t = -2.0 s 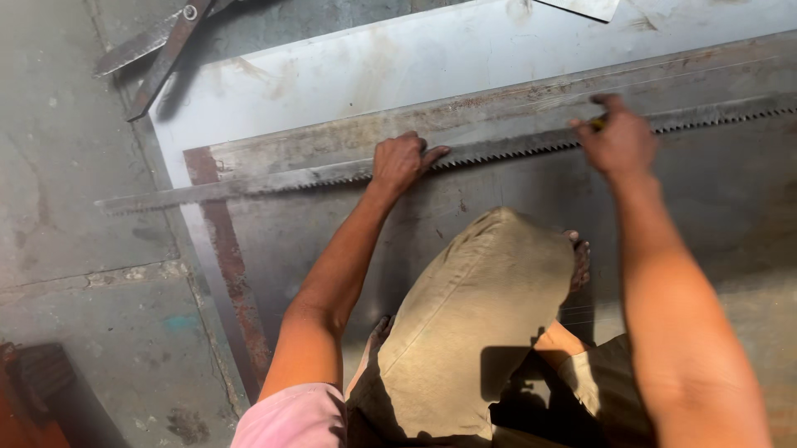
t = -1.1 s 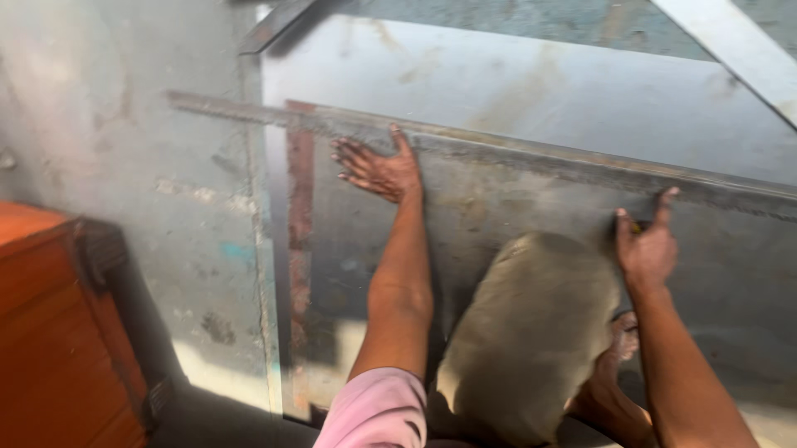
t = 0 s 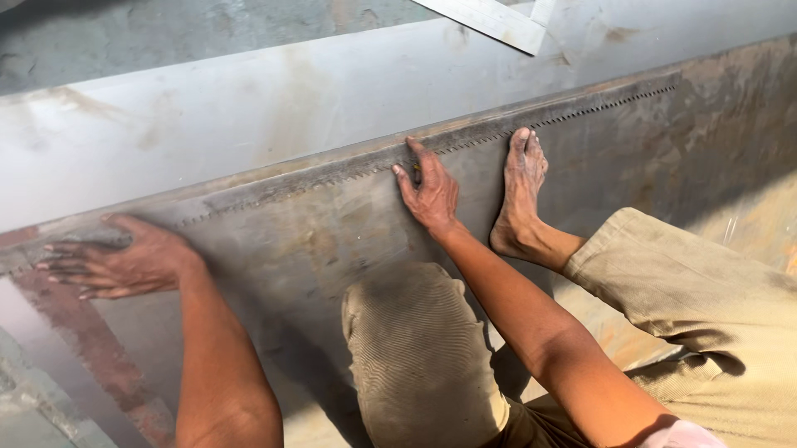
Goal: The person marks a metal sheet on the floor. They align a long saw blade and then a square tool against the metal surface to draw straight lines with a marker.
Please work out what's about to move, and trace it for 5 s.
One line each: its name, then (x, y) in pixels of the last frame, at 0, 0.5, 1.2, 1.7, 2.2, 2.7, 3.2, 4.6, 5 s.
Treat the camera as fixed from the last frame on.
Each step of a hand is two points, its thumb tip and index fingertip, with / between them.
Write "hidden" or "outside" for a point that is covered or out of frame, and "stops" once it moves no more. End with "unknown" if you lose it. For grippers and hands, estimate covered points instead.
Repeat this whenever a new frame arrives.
long toothed saw blade: (318, 173) (317, 171) (311, 173) (315, 177) (318, 173) (294, 176) (270, 185) (330, 167) (324, 148)
steel L-shaped square: (492, 20) (492, 20) (492, 20) (492, 20) (492, 20) (492, 20) (492, 20) (492, 20) outside
small yellow marker: (420, 167) (413, 165) (400, 169) (351, 158) (294, 144) (227, 128) hidden (514, 18) hidden
left hand: (103, 223)/(39, 249) (103, 213)/(45, 244) (118, 211)/(54, 243) (106, 218)/(46, 242) (103, 215)/(56, 246) (108, 212)/(46, 239) (101, 222)/(37, 246) (104, 221)/(41, 238) (130, 178)/(66, 195)
right hand: (394, 167)/(408, 137) (393, 163)/(409, 137) (378, 166)/(390, 144) (386, 168)/(397, 139) (384, 168)/(392, 142) (246, 135)/(216, 123) (40, 211)/(19, 213) (531, 36)/(518, 11) (479, 49)/outside

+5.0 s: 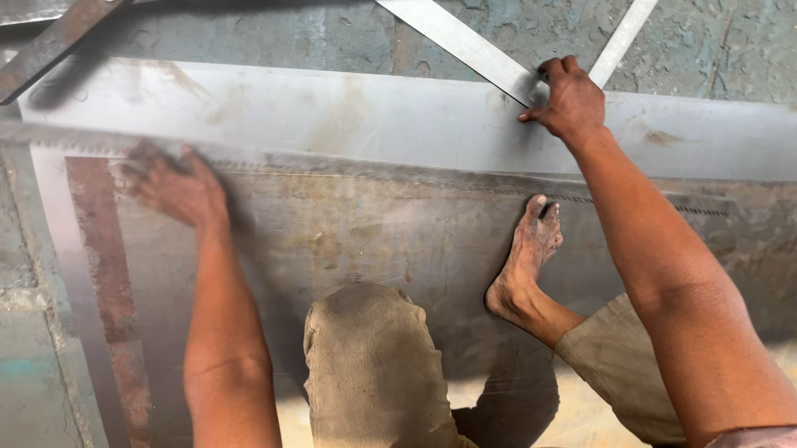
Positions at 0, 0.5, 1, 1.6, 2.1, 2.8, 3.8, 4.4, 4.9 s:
long toothed saw blade: (361, 171) (342, 149) (420, 15) stops
steel L-shaped square: (479, 56) (513, 95) (456, 161) (399, 276) (430, 259) (429, 251) (437, 269) (448, 269) (451, 263)
small yellow marker: hidden hidden hidden hidden (459, 149) (468, 171) hidden (438, 178) (447, 185)
left hand: (190, 146)/(137, 145) (256, 157)/(203, 120) (384, 214)/(358, 158) (418, 346)/(393, 361) (437, 311)/(416, 330) (438, 307)/(415, 325) (437, 323)/(424, 333) (438, 320)/(433, 339) (439, 317)/(438, 337)
right hand: (522, 121)/(544, 79) (552, 151)/(571, 109) (599, 147)/(581, 97) (466, 147)/(437, 106) (467, 144)/(451, 144) (474, 177)/(463, 174) (514, 172)/(511, 170) (455, 176)/(427, 174) (462, 185)/(441, 183)

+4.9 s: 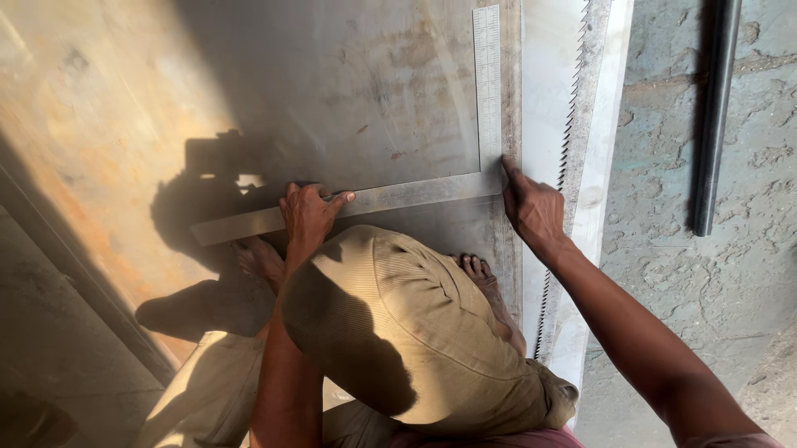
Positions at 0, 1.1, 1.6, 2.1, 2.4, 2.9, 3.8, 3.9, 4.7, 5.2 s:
steel L-shaped square: (417, 193) outside outside outside outside outside outside outside outside outside
small yellow marker: (506, 169) outside outside outside outside outside outside outside outside outside
left hand: (358, 196)/(327, 200) outside outside outside outside outside outside outside outside outside
right hand: (509, 184)/(507, 162) outside outside outside outside outside outside outside outside outside

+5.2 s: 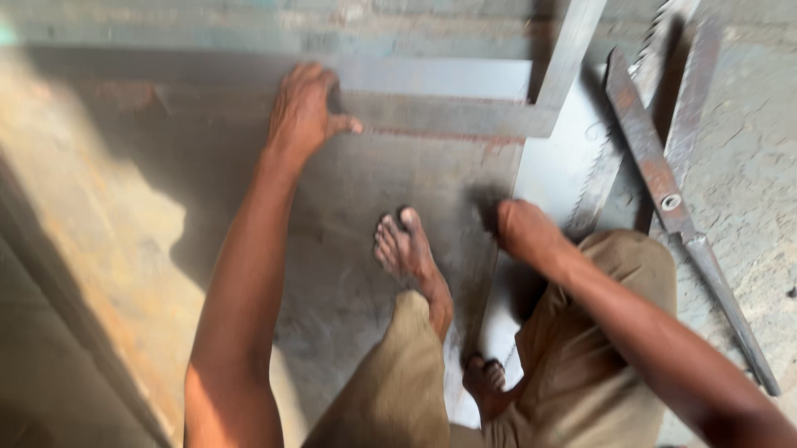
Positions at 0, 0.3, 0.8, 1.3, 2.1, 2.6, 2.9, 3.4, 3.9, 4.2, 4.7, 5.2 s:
steel L-shaped square: (433, 116) (436, 115) (437, 113) (434, 115) (436, 113) (436, 113) (436, 112) (424, 137) (413, 171) stops
small yellow marker: (492, 142) (485, 142) (482, 139) (473, 139) (459, 140) (450, 142) (447, 137) (483, 221) (486, 231) (496, 225) (500, 223) (495, 198)
left hand: (358, 139)/(335, 90) (358, 135)/(333, 91) (359, 134)/(335, 90) (360, 136)/(335, 91) (362, 136)/(335, 93) (361, 133)/(336, 87) (360, 134)/(335, 90) (358, 163)/(333, 124) (352, 188)/(331, 152) (344, 186)/(323, 145) stops
right hand: (495, 223)/(502, 216) (488, 153)/(488, 141) (481, 149)/(483, 139) (468, 192)/(472, 189) (462, 156)/(466, 155) (449, 146)/(450, 132) (452, 143)/(454, 139) (488, 226)/(489, 217) (488, 240)/(484, 230) (503, 229)/(499, 219) (506, 229)/(500, 218) (498, 208)/(495, 193)

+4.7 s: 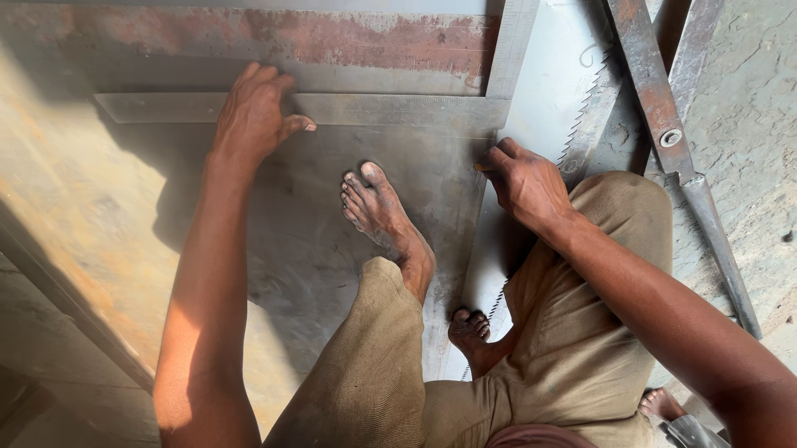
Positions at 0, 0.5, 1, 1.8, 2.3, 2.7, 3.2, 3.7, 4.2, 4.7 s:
small yellow marker: (483, 168) (477, 139) (475, 135) (452, 138) (449, 140) (433, 144) (429, 133) (424, 153) (415, 133) hidden
right hand: (489, 175)/(483, 162) (480, 150)/(478, 133) (477, 142)/(479, 135) (458, 145)/(459, 136) (461, 161)/(462, 159) (441, 158)/(442, 147) (433, 142)/(435, 134) (433, 167)/(437, 158) (420, 142)/(419, 136) (449, 210)/(449, 206)

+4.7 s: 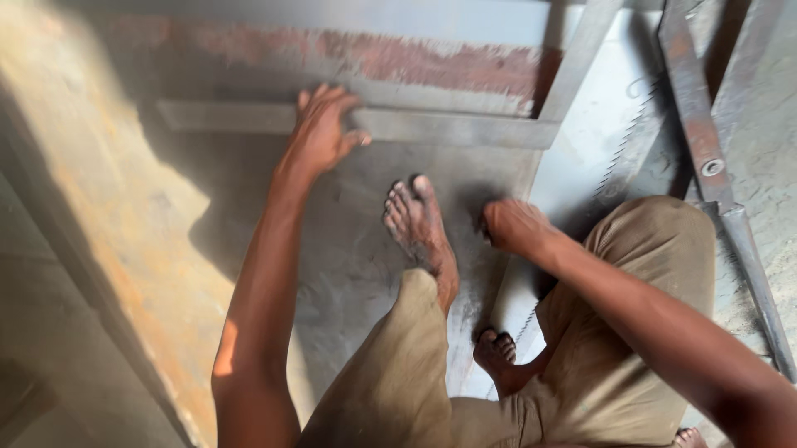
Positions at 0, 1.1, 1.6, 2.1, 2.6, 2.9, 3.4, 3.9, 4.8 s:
steel L-shaped square: (436, 127) (415, 167) (416, 166) (413, 165) (393, 166) (393, 165) (393, 166) (391, 164) (376, 164)
small yellow marker: hidden (581, 81) (568, 106) (557, 129) (546, 152) (544, 149) (521, 64) (521, 99) (520, 159)
left hand: (375, 141)/(359, 103) (363, 152)/(329, 144) (363, 153)/(329, 144) (361, 152)/(326, 142) (338, 155)/(305, 144) (341, 154)/(306, 144) (341, 151)/(306, 141) (341, 149)/(307, 138) (321, 154)/(287, 143)
right hand: (488, 226)/(489, 222) (586, 96)/(590, 86) (526, 186)/(521, 150) (521, 176)/(521, 136) (554, 168)/(555, 150) (551, 164)/(554, 144) (532, 67)/(528, 46) (535, 96)/(532, 72) (530, 177)/(531, 156)

